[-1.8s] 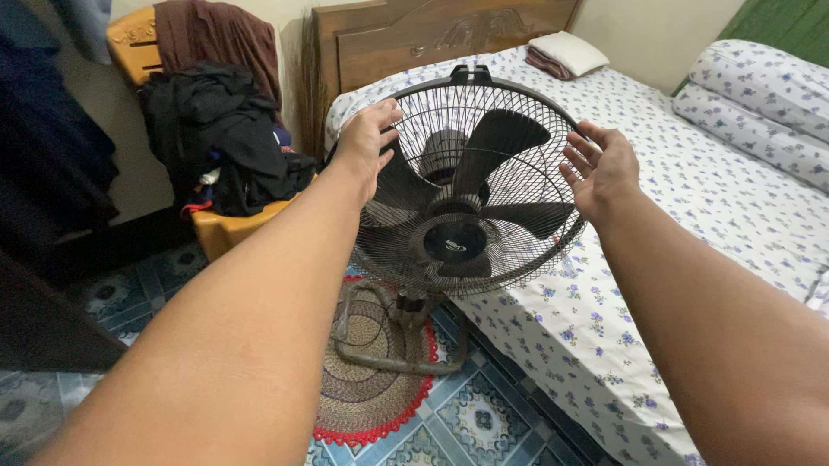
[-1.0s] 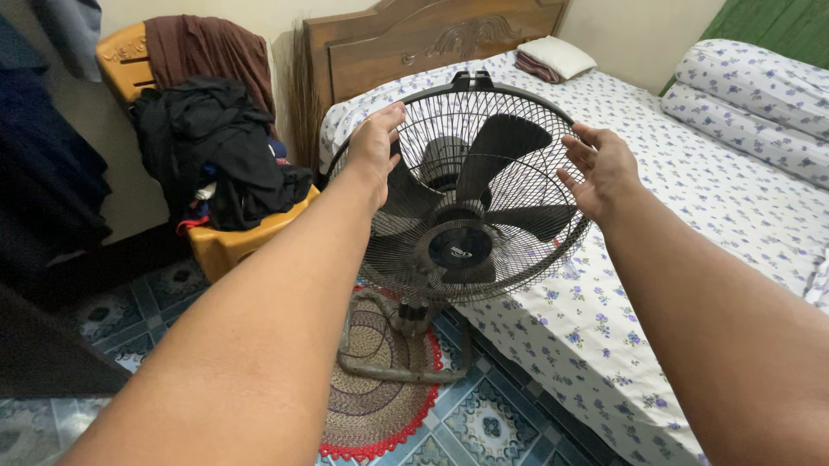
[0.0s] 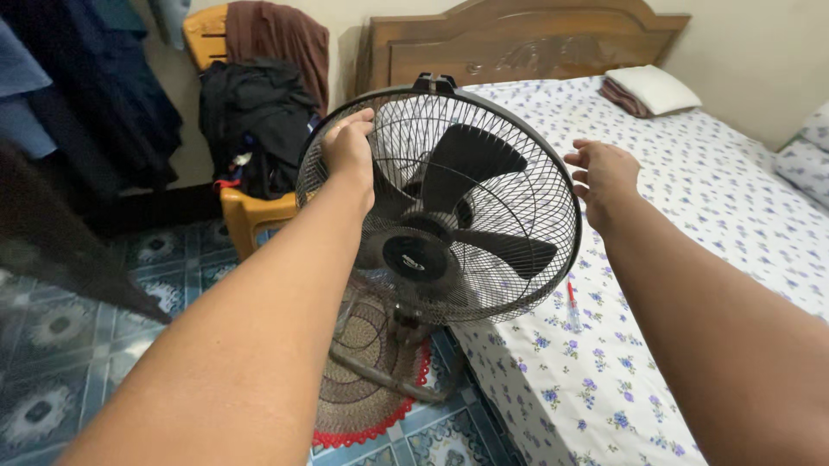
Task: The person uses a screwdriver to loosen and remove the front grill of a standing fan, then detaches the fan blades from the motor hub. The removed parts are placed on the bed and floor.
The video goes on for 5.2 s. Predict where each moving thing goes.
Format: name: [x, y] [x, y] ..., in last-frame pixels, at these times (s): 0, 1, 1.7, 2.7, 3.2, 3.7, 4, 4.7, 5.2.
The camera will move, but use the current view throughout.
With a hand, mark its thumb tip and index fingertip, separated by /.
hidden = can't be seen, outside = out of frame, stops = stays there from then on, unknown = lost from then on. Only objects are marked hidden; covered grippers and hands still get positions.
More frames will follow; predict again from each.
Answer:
black standing fan: [430, 228] [427, 226] [441, 210] hidden hidden hidden [431, 201] [437, 223] [416, 230]
red screwdriver with clear handle: [573, 304] [573, 304] [573, 304] [559, 319] [560, 320] [584, 251] [620, 181] [578, 124] [517, 133]
left hand: [368, 127]/[374, 112] [428, 123]/[360, 111] [389, 107]/[343, 98] unknown
right hand: [583, 155]/[574, 144] [629, 219]/[624, 220] [613, 276]/[606, 279] [555, 319]/[561, 317] [553, 334]/[551, 328] [590, 249]/[576, 245] [623, 180]/[606, 171] [586, 124]/[560, 107] [538, 131]/[522, 123]

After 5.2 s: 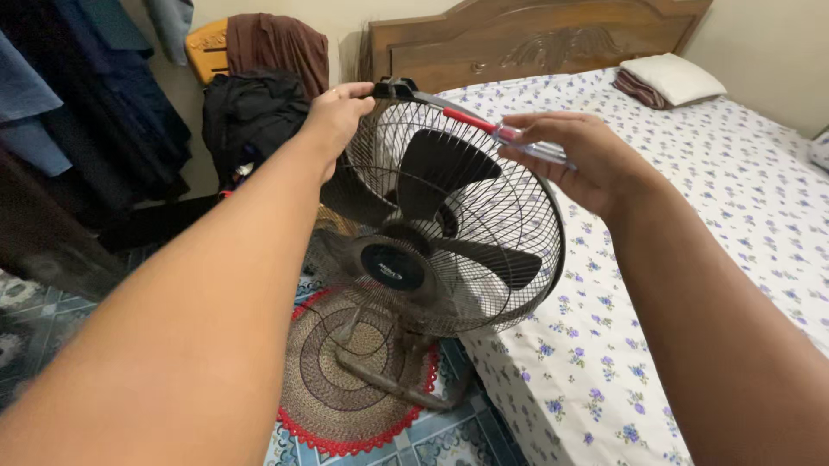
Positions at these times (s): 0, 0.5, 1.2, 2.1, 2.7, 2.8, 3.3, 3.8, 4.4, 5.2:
red screwdriver with clear handle: [503, 133] [503, 108] [486, 95] [478, 98] [481, 101] [483, 101] [482, 108] [484, 111] [475, 105] [470, 106]
left hand: [371, 101]/[371, 87] [383, 82]/[383, 77] [394, 77]/[402, 91] [396, 82]/[405, 94] [398, 83]/[406, 95] [397, 83]/[405, 95] [394, 87]/[400, 88] [389, 86]/[395, 91] [385, 82]/[393, 94] [377, 88]/[391, 96]
right hand: [526, 130]/[510, 123] [540, 99]/[542, 102] [522, 85]/[529, 90] [503, 100]/[513, 94] [494, 116]/[513, 99] [496, 115]/[515, 99] [496, 121]/[514, 107] [496, 125]/[516, 111] [489, 119]/[508, 104] [481, 108]/[480, 120]

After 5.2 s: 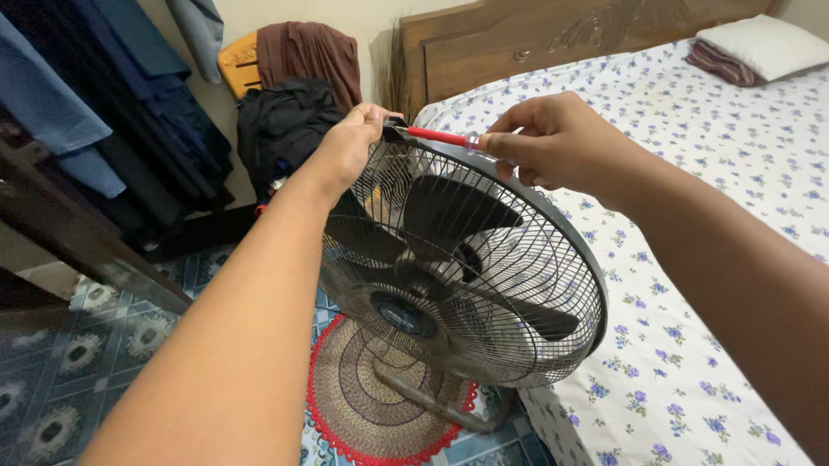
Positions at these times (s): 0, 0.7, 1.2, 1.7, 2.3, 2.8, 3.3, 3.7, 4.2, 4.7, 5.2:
red screwdriver with clear handle: [474, 142] [478, 142] [475, 136] [477, 145] [481, 137] [481, 140] [477, 144] [495, 151] [487, 144] [484, 144] [475, 145]
right hand: [485, 146]/[487, 157] [491, 122]/[482, 155] [490, 162]/[495, 130] [496, 134]/[488, 164] [493, 164]/[503, 136] [490, 138]/[490, 160] [486, 164]/[495, 134] [494, 136]/[487, 180] [482, 149]/[498, 169] [475, 154]/[493, 161] [490, 165]/[484, 127]

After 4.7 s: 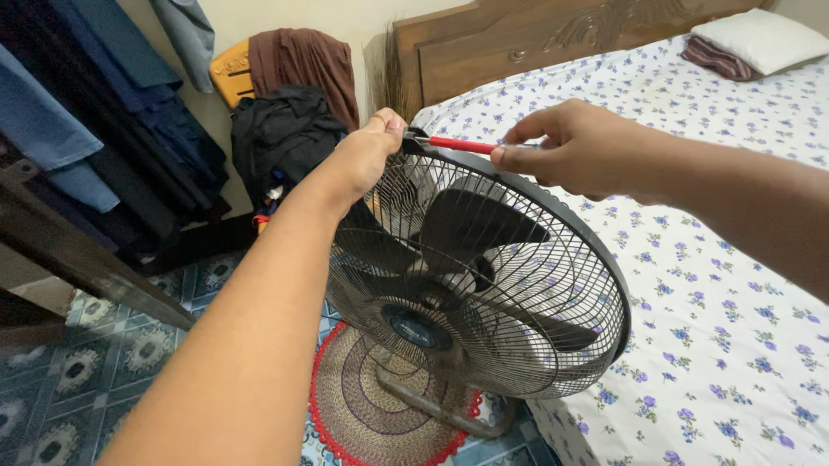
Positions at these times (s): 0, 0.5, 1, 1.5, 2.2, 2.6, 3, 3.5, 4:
right hand: [490, 161]/[506, 168] [505, 172]/[498, 132] [527, 140]/[519, 179] [519, 174]/[521, 135] [505, 144]/[512, 166] [508, 166]/[513, 144] [510, 142]/[507, 175] [494, 175]/[504, 150] [506, 157]/[515, 166]

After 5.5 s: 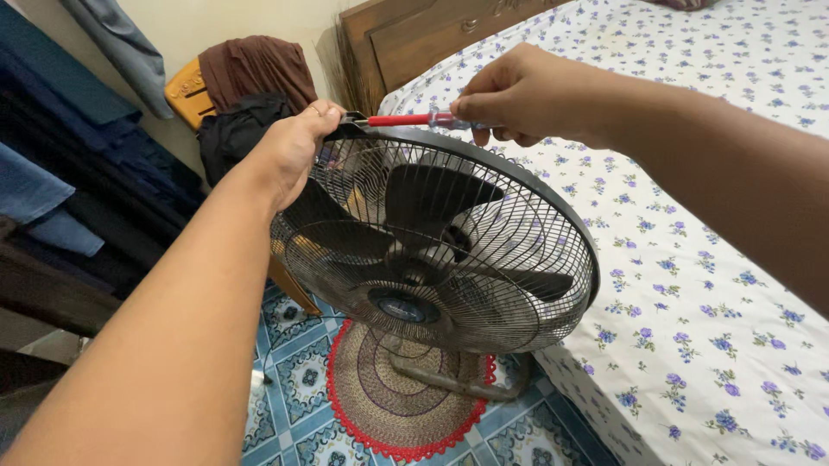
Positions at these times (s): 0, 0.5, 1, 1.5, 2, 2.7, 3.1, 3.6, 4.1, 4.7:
left hand: [335, 110]/[346, 119] [337, 110]/[346, 120] [339, 115]/[344, 126] [340, 115]/[348, 126] [332, 119]/[342, 128] [319, 119]/[331, 127] [320, 122]/[334, 129] [324, 119]/[336, 130] [332, 118]/[340, 128] [337, 117]/[346, 128]
right hand: [455, 110]/[457, 131] [436, 114]/[443, 102] [443, 126]/[445, 106] [438, 128]/[445, 113] [471, 134]/[466, 105] [459, 137]/[452, 112] [448, 137]/[440, 111] [453, 136]/[444, 110] [453, 119]/[453, 126] [451, 136]/[466, 113]

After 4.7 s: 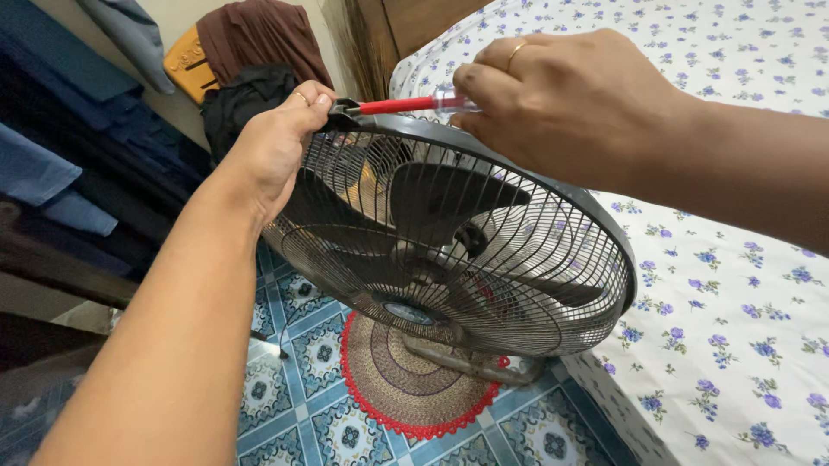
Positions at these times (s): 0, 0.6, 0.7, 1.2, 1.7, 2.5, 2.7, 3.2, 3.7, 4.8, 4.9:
red screwdriver with clear handle: [440, 104] [446, 113] [441, 101] [444, 108] [445, 111] [434, 110] [434, 107] [449, 110] [458, 119] [442, 106] [444, 104]
right hand: [462, 124]/[481, 94] [484, 134]/[485, 90] [479, 127]/[485, 86] [461, 128]/[474, 102] [468, 119]/[484, 112] [459, 134]/[461, 89] [457, 111]/[468, 101] [455, 93]/[473, 135] [464, 87]/[476, 116] [459, 104]/[481, 126] [457, 112]/[478, 104]

